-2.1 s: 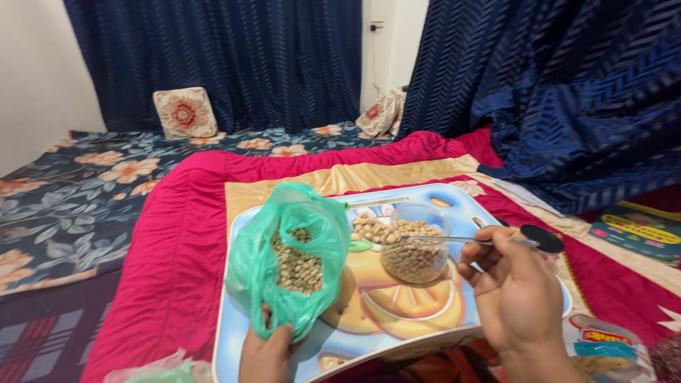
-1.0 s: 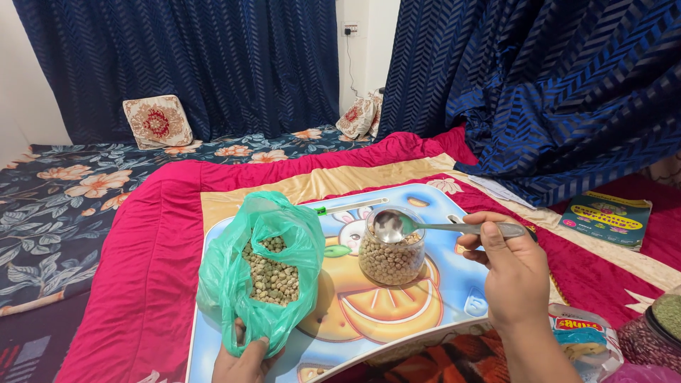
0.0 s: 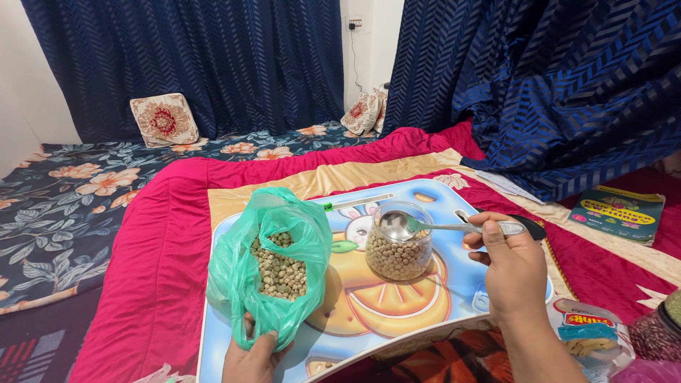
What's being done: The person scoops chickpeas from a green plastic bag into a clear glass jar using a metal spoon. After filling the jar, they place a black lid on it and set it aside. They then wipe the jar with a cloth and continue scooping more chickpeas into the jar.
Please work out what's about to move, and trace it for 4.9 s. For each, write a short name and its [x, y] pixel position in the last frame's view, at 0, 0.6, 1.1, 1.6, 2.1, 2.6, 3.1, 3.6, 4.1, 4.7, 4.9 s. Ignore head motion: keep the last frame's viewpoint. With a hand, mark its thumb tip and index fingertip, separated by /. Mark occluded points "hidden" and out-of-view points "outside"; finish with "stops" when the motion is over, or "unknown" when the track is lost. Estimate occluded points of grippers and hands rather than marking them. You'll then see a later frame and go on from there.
metal spoon: [447, 227] [447, 228] [455, 225] [451, 226] [439, 228] [451, 228] [423, 231] [338, 272] [326, 288] [329, 294] [335, 288]
right hand: [491, 220]/[474, 220] [485, 223]/[471, 223] [489, 223]/[476, 222] [487, 220]/[477, 223] [462, 229]/[458, 232] [487, 219]/[479, 224] [471, 231]/[462, 233] [367, 280]/[354, 275] [357, 292]/[347, 290] [358, 292]/[347, 293] [369, 284]/[359, 285]

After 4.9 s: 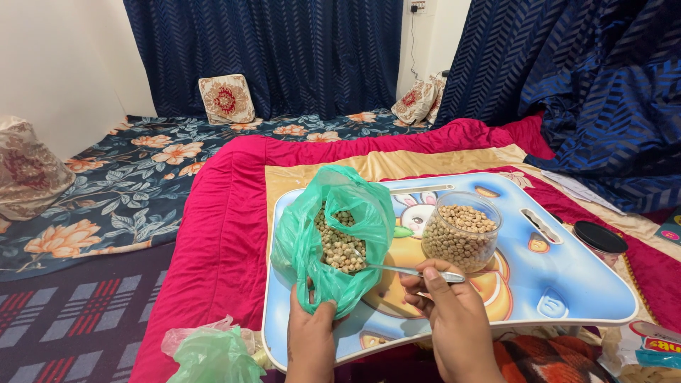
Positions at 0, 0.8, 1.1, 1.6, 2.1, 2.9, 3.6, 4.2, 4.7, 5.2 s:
metal spoon: [396, 269] [415, 258] [484, 227] [533, 222] [543, 207] [389, 271] [377, 270] [387, 270] [393, 271] [397, 271]
right hand: [433, 270]/[421, 270] [474, 252]/[457, 254] [549, 227]/[534, 228] [579, 225]/[564, 222] [585, 219]/[563, 212] [418, 295]/[401, 287] [407, 293]/[390, 284] [432, 272]/[414, 273] [442, 270]/[422, 273] [451, 266]/[431, 271]

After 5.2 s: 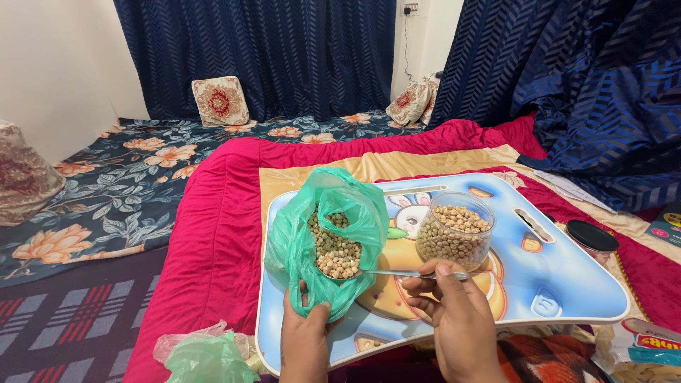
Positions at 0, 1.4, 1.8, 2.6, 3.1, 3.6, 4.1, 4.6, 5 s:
metal spoon: [392, 272] [538, 206] [520, 220] [512, 225] [524, 219] [526, 218] [402, 263] [381, 263] [375, 271]
right hand: [445, 267]/[425, 272] [596, 220]/[565, 215] [582, 225]/[551, 226] [564, 227]/[546, 233] [585, 217]/[566, 222] [582, 221]/[566, 224] [439, 264]/[427, 265] [405, 283]/[392, 281] [405, 285]/[392, 284]

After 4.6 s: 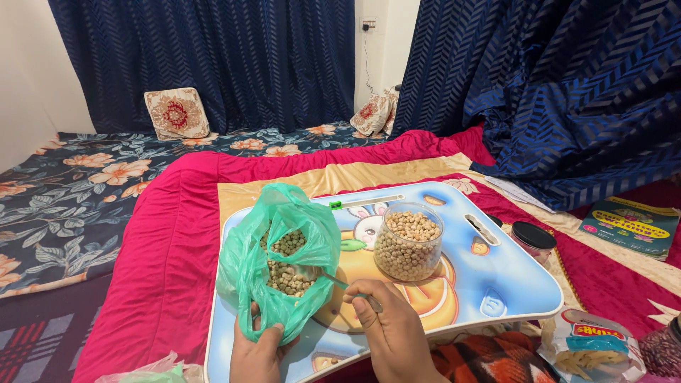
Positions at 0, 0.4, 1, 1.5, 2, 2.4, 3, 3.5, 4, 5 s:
metal spoon: [334, 280] [328, 289] [334, 291] [342, 281] [341, 284] [346, 283] [443, 231] [465, 227] [457, 228] [459, 232]
left hand: [278, 325]/[254, 304] [278, 326]/[256, 302] [278, 335]/[263, 297] [275, 335]/[263, 294] [276, 332]/[263, 294] [277, 332]/[264, 293] [279, 331]/[261, 295] [277, 333]/[259, 298] [278, 333]/[257, 301] [277, 333]/[254, 301]
right hand: [358, 299]/[346, 297] [358, 300]/[346, 300] [371, 290]/[360, 293] [389, 275]/[378, 278] [387, 275]/[376, 279] [395, 273]/[382, 275] [501, 225]/[488, 228] [508, 228]/[493, 224] [507, 228]/[487, 228] [500, 228]/[493, 234]

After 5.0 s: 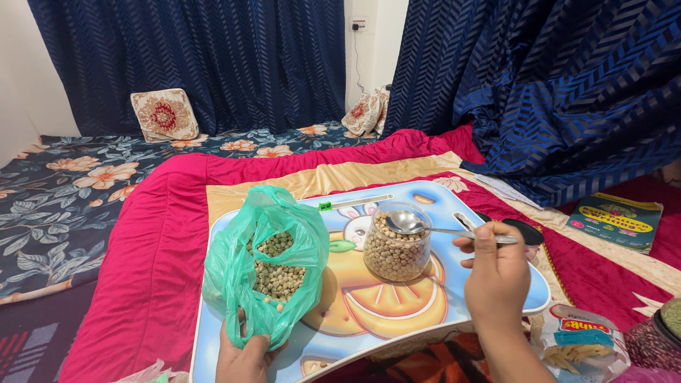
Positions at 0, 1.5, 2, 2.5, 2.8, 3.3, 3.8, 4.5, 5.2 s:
metal spoon: [447, 231] [314, 302] [310, 302] [304, 297] [314, 297] [322, 295] [322, 290] [332, 292] [442, 228]
right hand: [487, 227]/[480, 232] [349, 324]/[336, 320] [341, 319]/[331, 311] [332, 315]/[322, 315] [351, 299]/[339, 300] [367, 287]/[357, 294] [371, 285]/[361, 288] [387, 278]/[374, 284] [501, 225]/[487, 228]

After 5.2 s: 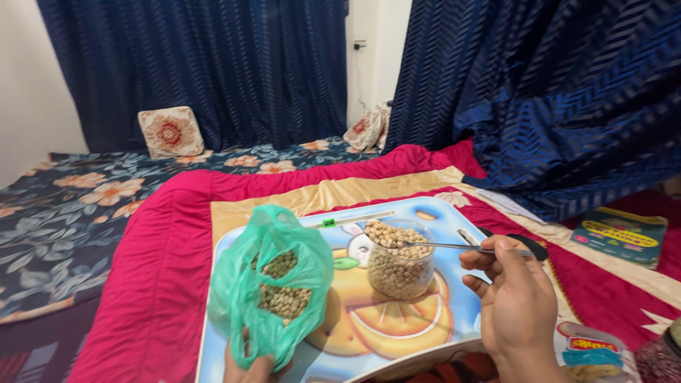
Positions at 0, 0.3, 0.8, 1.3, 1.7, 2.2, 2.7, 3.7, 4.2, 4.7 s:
metal spoon: [445, 246] [464, 243] [461, 244] [464, 231] [455, 246] [434, 250] [314, 310] [297, 326] stops
left hand: [270, 357]/[251, 324] [266, 355]/[243, 328] [266, 355]/[243, 329] [266, 356]/[243, 328] [265, 357]/[243, 328] [268, 356]/[248, 325] [268, 357]/[249, 321] outside outside outside
right hand: [503, 242]/[490, 245] [510, 241]/[499, 243] [502, 242]/[492, 242] [498, 241]/[483, 237] [501, 247]/[487, 247] [487, 247]/[477, 251] [342, 321]/[338, 316] outside outside outside

